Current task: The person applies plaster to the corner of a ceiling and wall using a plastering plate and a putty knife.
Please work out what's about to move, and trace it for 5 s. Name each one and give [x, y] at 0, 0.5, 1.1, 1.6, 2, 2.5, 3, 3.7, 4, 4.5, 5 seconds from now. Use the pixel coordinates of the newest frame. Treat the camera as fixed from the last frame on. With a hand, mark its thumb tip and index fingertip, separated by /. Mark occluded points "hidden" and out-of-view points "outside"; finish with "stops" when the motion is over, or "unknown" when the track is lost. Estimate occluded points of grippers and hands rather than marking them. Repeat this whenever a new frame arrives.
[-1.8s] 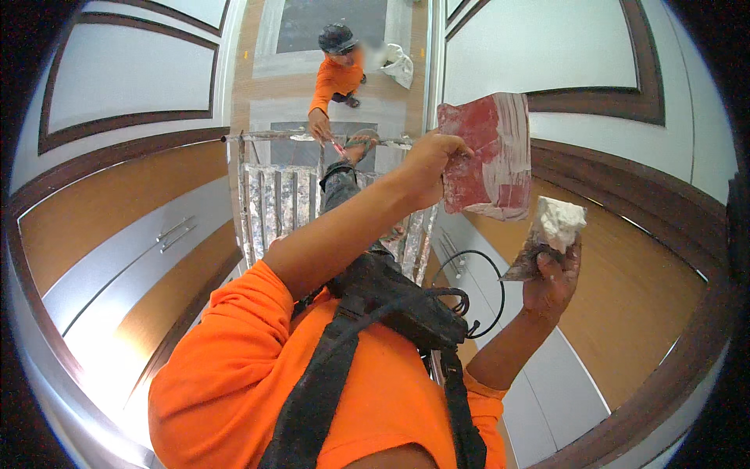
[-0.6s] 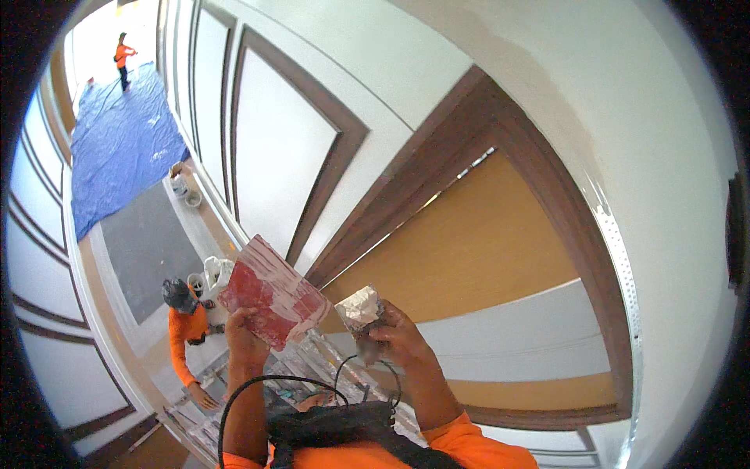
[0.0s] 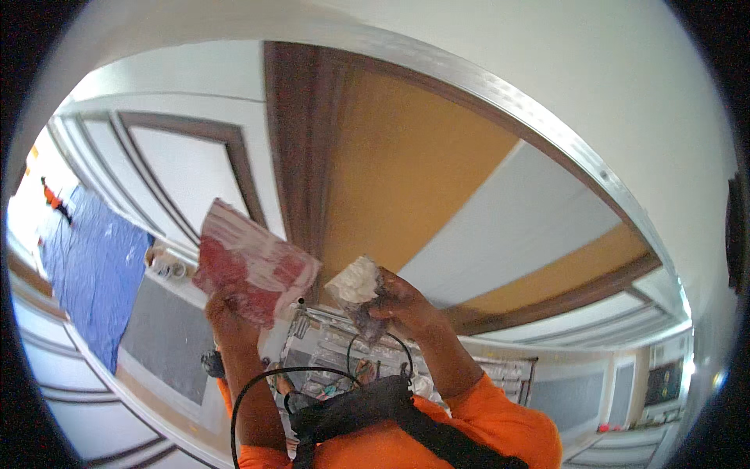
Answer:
red plastering plate: [251, 264] [260, 264] [318, 279] [299, 307] [320, 300] [315, 313] [288, 274] [331, 287] [343, 295] [298, 311] [346, 312]
metal putty knife: [361, 299] [382, 301] [368, 291] [366, 246] [362, 289] [395, 258] [384, 316] [381, 308] [372, 311] [394, 246] [380, 238]
left hand: [229, 299]/[234, 276] [239, 282]/[233, 254] [312, 308]/[309, 283] [270, 304]/[275, 288] [289, 285]/[301, 269] [278, 306]/[286, 295] [270, 299]/[262, 276] [322, 313]/[323, 283] [330, 320]/[333, 301] [268, 312]/[271, 291] [309, 308]/[318, 288]
right hand: [370, 315]/[358, 275] [395, 318]/[382, 273] [381, 296]/[354, 264] [369, 260]/[364, 233] [363, 298]/[356, 286] [411, 257]/[397, 253] [399, 324]/[374, 298] [388, 308]/[364, 288] [383, 310]/[354, 289] [397, 257]/[388, 221] [378, 257]/[378, 240]

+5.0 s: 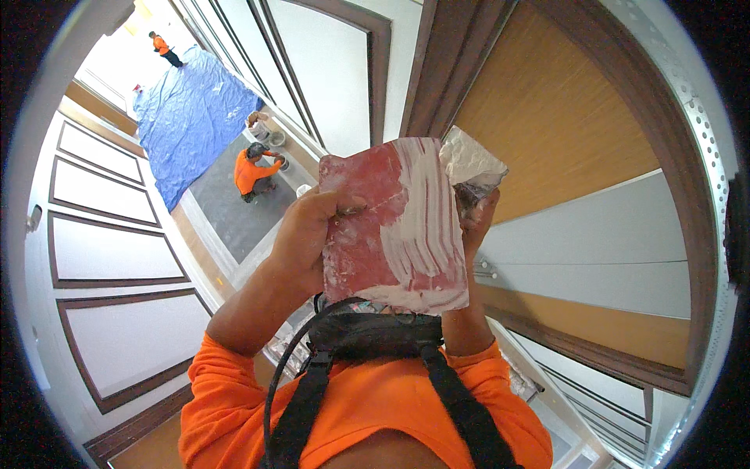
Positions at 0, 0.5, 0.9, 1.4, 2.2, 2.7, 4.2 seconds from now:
red plastering plate: [393, 225] [402, 226] [392, 231] [395, 194] [390, 218] [384, 165] [411, 217]
metal putty knife: [473, 174] [477, 184] [468, 204] [519, 201] [483, 222] [458, 247] [492, 179]
left hand: [355, 201]/[377, 186] [369, 205]/[386, 180] [359, 202]/[379, 178] [346, 178]/[370, 147] [353, 186]/[387, 164] [351, 171]/[354, 139] [378, 213]/[390, 188]
right hand: [461, 191]/[471, 174] [486, 199]/[468, 184] [456, 222]/[461, 209] [519, 223]/[522, 196] [503, 246]/[489, 200] [465, 260]/[459, 222] [465, 198]/[489, 176]

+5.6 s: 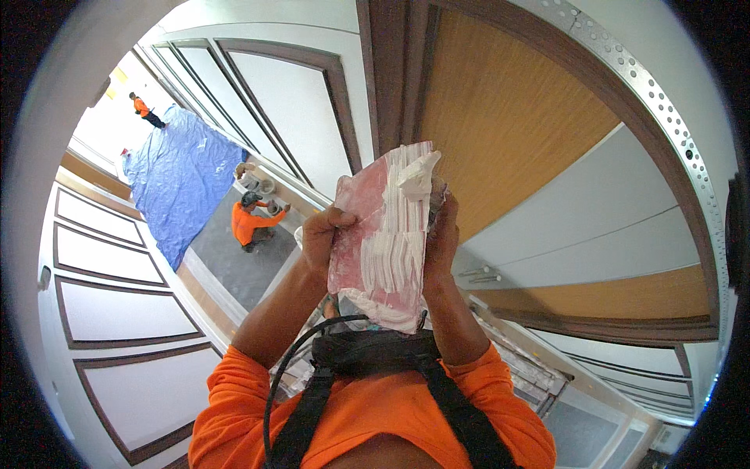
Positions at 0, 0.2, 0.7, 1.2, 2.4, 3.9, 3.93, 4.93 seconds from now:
red plastering plate: [380, 236] [365, 237] [325, 262] [319, 228] [202, 166] [216, 136] [218, 133] [251, 95]
metal putty knife: [436, 197] [422, 190] [398, 247] [461, 214] outside outside outside [267, 90]
left hand: [335, 221]/[380, 187] [328, 220]/[367, 192] [309, 226]/[330, 215] [295, 211]/[309, 202] [182, 165]/[187, 163] [195, 133]/[211, 122] [197, 128]/[212, 117] [230, 82]/[250, 73]
right hand: [409, 208]/[424, 184] [400, 211]/[411, 185] [413, 260]/[368, 213] [474, 229]/[464, 182] outside outside outside [241, 150]/[280, 66]

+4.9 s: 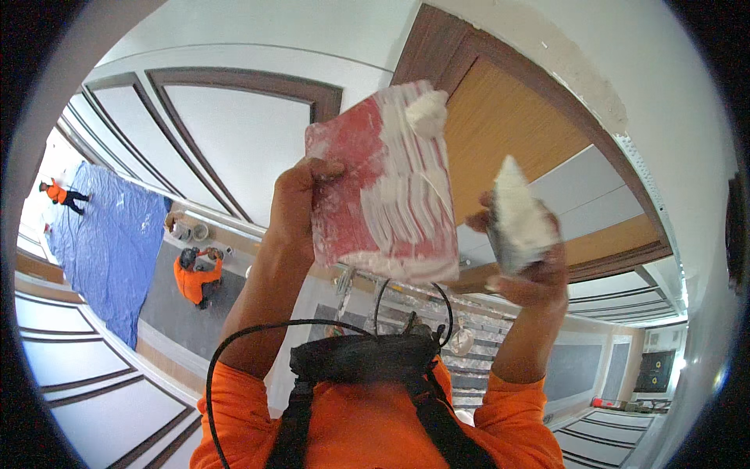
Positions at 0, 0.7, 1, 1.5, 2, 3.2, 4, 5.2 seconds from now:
red plastering plate: [382, 188] [368, 211] [411, 252] [421, 293] [374, 184] [596, 138] [512, 270] [319, 142]
metal putty knife: [518, 225] [477, 317] [462, 292] [492, 290] [518, 262] [542, 239] [538, 270] [533, 240]
left hand: [335, 164]/[353, 149] [329, 228]/[327, 187] [377, 278]/[386, 246] [388, 335]/[405, 303] [385, 219]/[376, 172] [582, 177]/[590, 138] [507, 298]/[504, 278] [359, 174]/[314, 139]
right hand: [489, 282]/[510, 192] [489, 315]/[488, 286] [481, 290]/[471, 267] [510, 295]/[499, 272] [535, 261]/[518, 237] [540, 246]/[542, 232] [552, 274]/[527, 241] [542, 253]/[524, 206]

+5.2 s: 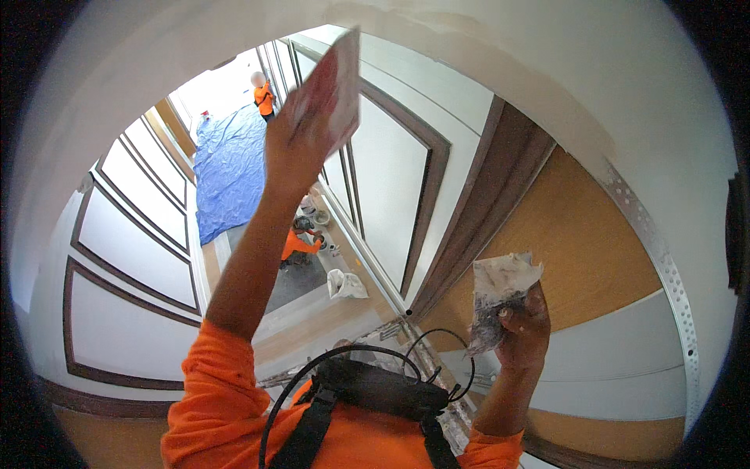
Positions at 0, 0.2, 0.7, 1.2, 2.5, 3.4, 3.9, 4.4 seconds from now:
red plastering plate: [327, 96] [367, 35] [394, 51] [451, 91] [373, 34] [376, 55] [410, 42] [547, 131]
metal putty knife: [500, 300] [504, 308] [538, 319] [557, 332] [539, 355] [540, 354] [547, 354] [552, 355]
left hand: [334, 114]/[334, 101] [364, 33]/[362, 32] [396, 42]/[392, 45] [447, 94]/[447, 85] [375, 49]/[374, 37] [378, 59]/[380, 49] [430, 26]/[410, 36] [537, 185]/[551, 123]
right hand: [498, 314]/[512, 264] [504, 317]/[519, 279] [538, 329]/[551, 297] [558, 340]/[571, 309] [543, 359]/[559, 340] [543, 359]/[554, 341] [552, 359]/[564, 341] [555, 362]/[566, 340]

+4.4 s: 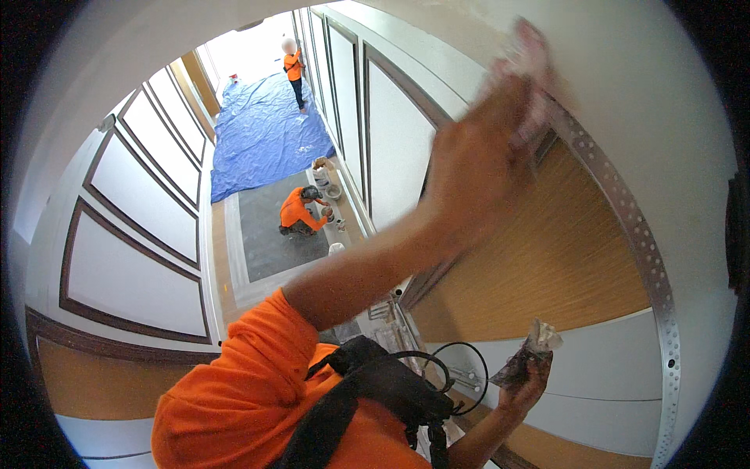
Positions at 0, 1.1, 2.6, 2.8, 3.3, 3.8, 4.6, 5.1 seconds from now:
red plastering plate: [523, 84] [354, 40] [387, 9] [342, 1] outside outside [481, 37] [623, 268]
metal putty knife: [527, 354] [513, 346] [501, 321] [494, 309] [496, 310] [511, 327] [531, 370] [524, 395]
left hand: [512, 139]/[527, 77] [359, 44]/[354, 41] [386, 16]/outside outside outside outside [483, 76]/[481, 21] [594, 320]/[649, 253]
right hand: [528, 361]/[546, 342] [516, 350]/[531, 337] [506, 321]/[519, 314] [492, 315]/[514, 302] [493, 315]/[514, 304] [516, 330]/[529, 321] [534, 378]/[545, 358] [531, 392]/[548, 377]

